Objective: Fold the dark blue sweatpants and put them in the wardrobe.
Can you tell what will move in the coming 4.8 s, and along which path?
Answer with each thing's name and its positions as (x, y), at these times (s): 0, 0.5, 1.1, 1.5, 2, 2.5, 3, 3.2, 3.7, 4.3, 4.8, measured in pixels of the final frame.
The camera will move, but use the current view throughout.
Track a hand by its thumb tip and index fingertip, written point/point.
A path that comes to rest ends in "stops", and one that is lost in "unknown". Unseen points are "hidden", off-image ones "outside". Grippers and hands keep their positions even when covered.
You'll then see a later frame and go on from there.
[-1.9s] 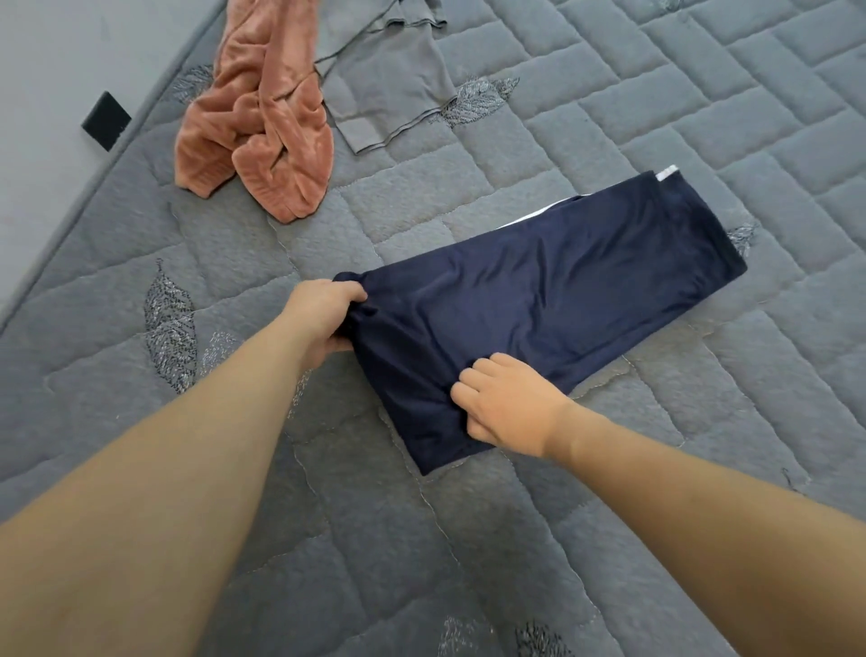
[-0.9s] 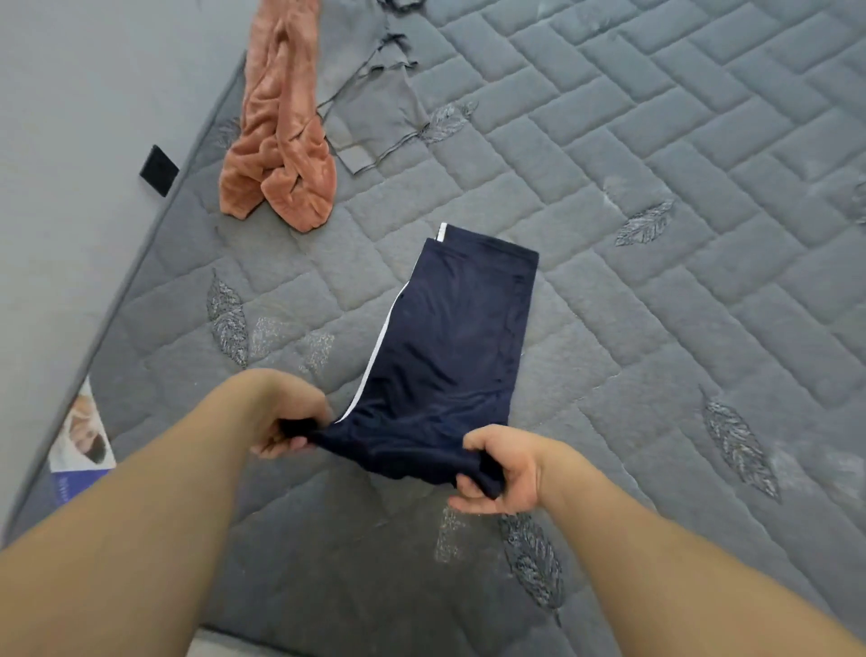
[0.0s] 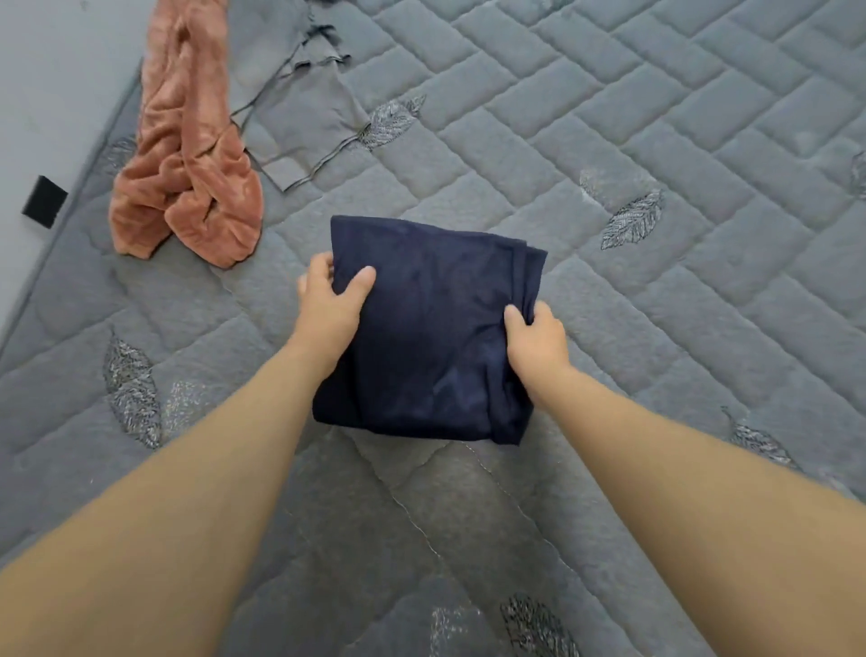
dark blue sweatpants: (428, 332) (490, 400) hidden hidden hidden hidden hidden hidden hidden hidden hidden
left hand: (376, 274)/(350, 266) (480, 346)/(439, 360) unknown
right hand: (503, 304)/(512, 316) (543, 357)/(530, 372) unknown

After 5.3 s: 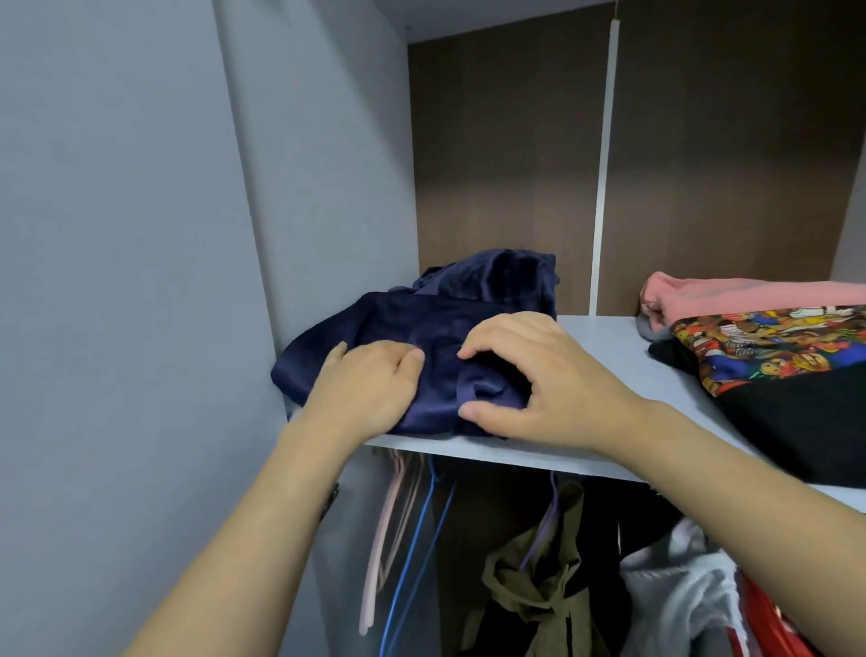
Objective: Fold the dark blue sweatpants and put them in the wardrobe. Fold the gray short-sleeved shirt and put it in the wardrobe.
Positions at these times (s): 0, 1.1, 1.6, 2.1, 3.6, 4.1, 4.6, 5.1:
dark blue sweatpants: (426, 363) (365, 364) (365, 364) hidden hidden hidden hidden hidden
left hand: (407, 348)/(415, 380) (602, 355)/(578, 349) unknown
right hand: (464, 406)/(460, 361) (820, 480)/(806, 379) unknown

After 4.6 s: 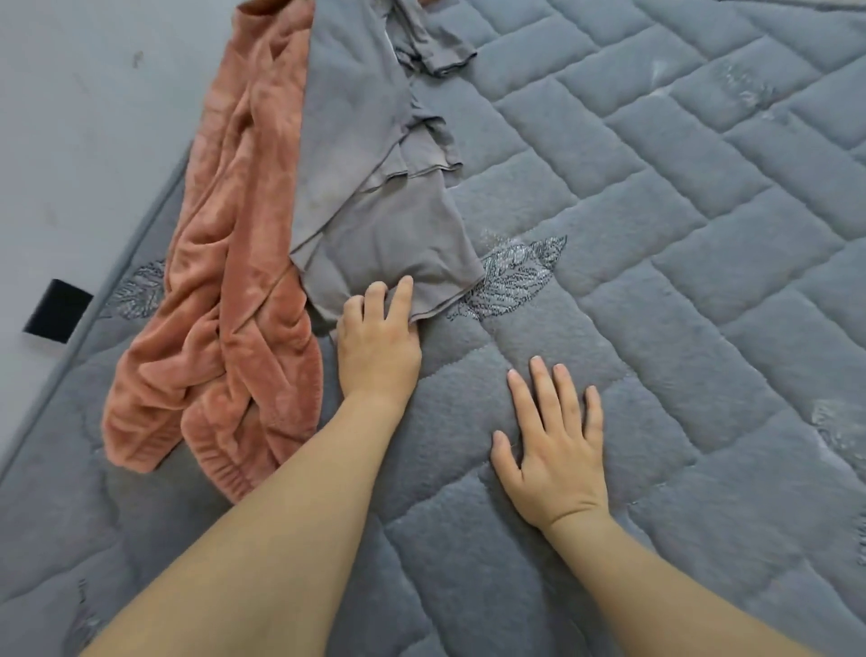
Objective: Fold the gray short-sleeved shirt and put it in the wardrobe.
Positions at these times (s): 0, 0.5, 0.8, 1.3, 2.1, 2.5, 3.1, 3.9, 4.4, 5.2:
gray short-sleeved shirt: (379, 169) (377, 269) (377, 270) (366, 275) (453, 367) outside outside outside outside outside
left hand: (406, 324)/(399, 288) (388, 496)/(390, 463) (391, 485)/(391, 458) (397, 484)/(396, 460) (394, 540)/(396, 518) outside outside outside outside outside
right hand: (501, 432)/(518, 375) (500, 428)/(519, 372) (498, 428)/(519, 373) (424, 308)/(413, 256) (560, 554)/(581, 553) outside outside outside outside outside

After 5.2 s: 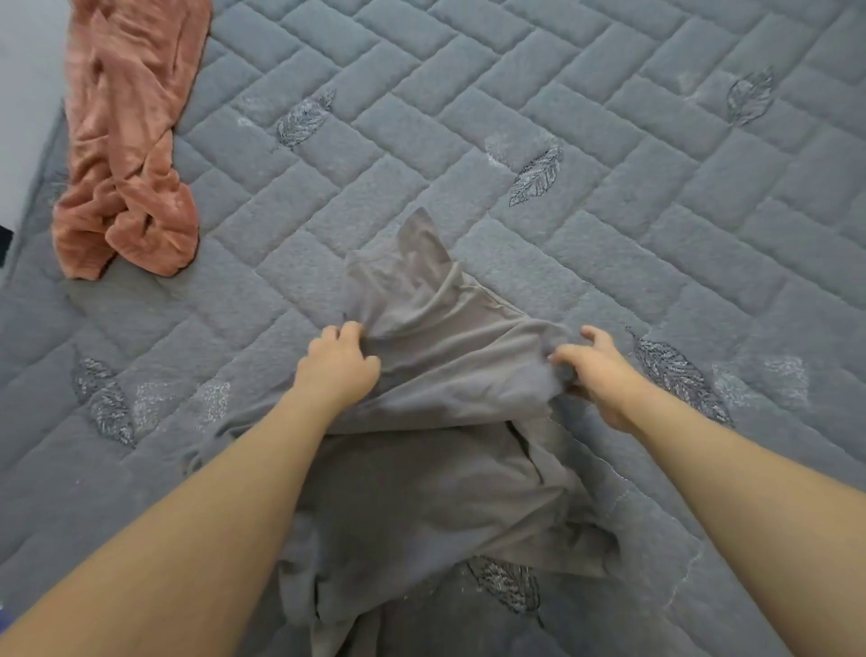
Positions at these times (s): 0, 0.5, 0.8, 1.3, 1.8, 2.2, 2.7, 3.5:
gray short-sleeved shirt: (433, 440) (465, 431) (451, 394) (471, 403) (446, 382) (453, 325) (438, 316) (429, 324)
left hand: (369, 356)/(357, 332) (451, 294)/(456, 281) (375, 211)/(365, 203) (427, 262)/(414, 235) (383, 203)/(385, 199) (447, 228)/(435, 179) (480, 379)/(466, 328) (461, 396)/(463, 340)
right hand: (548, 357)/(568, 336) (513, 383)/(514, 374) (538, 301)/(555, 296) (573, 314)/(548, 332) (537, 305)/(534, 295) (577, 255)/(635, 222) (583, 353)/(567, 341) (636, 395)/(640, 392)

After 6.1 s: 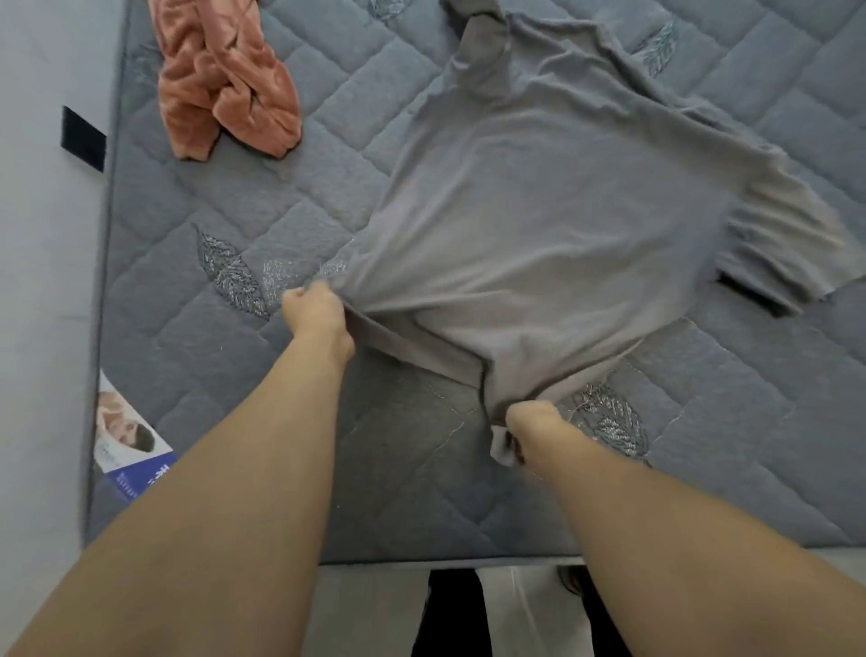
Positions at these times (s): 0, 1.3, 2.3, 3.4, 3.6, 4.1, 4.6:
gray short-sleeved shirt: (562, 217) (577, 221) (605, 208) (509, 155) (502, 118) (504, 171) (562, 222)
left hand: (323, 290)/(320, 286) (581, 100)/(553, 64) (594, 37)/(600, 31) outside/(453, 11) outside (419, 25)/(413, 21) (529, 140)/(526, 125)
right hand: (507, 430)/(509, 427) (682, 115)/(709, 102) (713, 118)/(712, 101) (533, 99)/(543, 61) (532, 101)/(543, 63) (533, 97)/(542, 59) (675, 62)/(664, 48)

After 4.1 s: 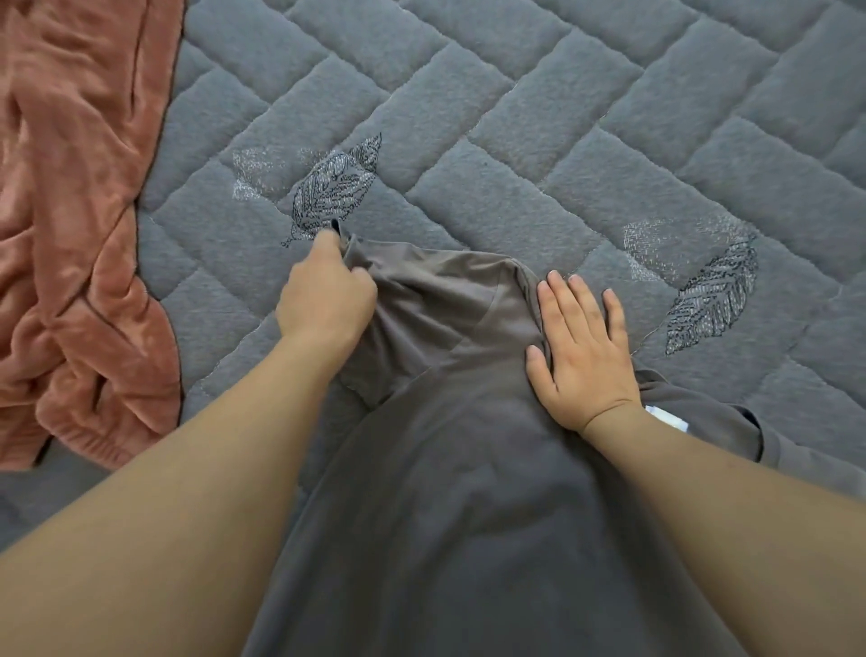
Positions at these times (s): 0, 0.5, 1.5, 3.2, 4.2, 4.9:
gray short-sleeved shirt: (487, 508) (584, 589) outside outside (562, 489) (558, 480)
left hand: (353, 268)/(345, 259) (527, 455)/(523, 416) (727, 625)/(724, 618) (291, 520)/(306, 476) (469, 422)/(359, 394) (468, 424)/(364, 392)
right hand: (533, 346)/(546, 285) (779, 370)/(754, 333) outside outside (475, 321)/(553, 253) (458, 312)/(508, 277)

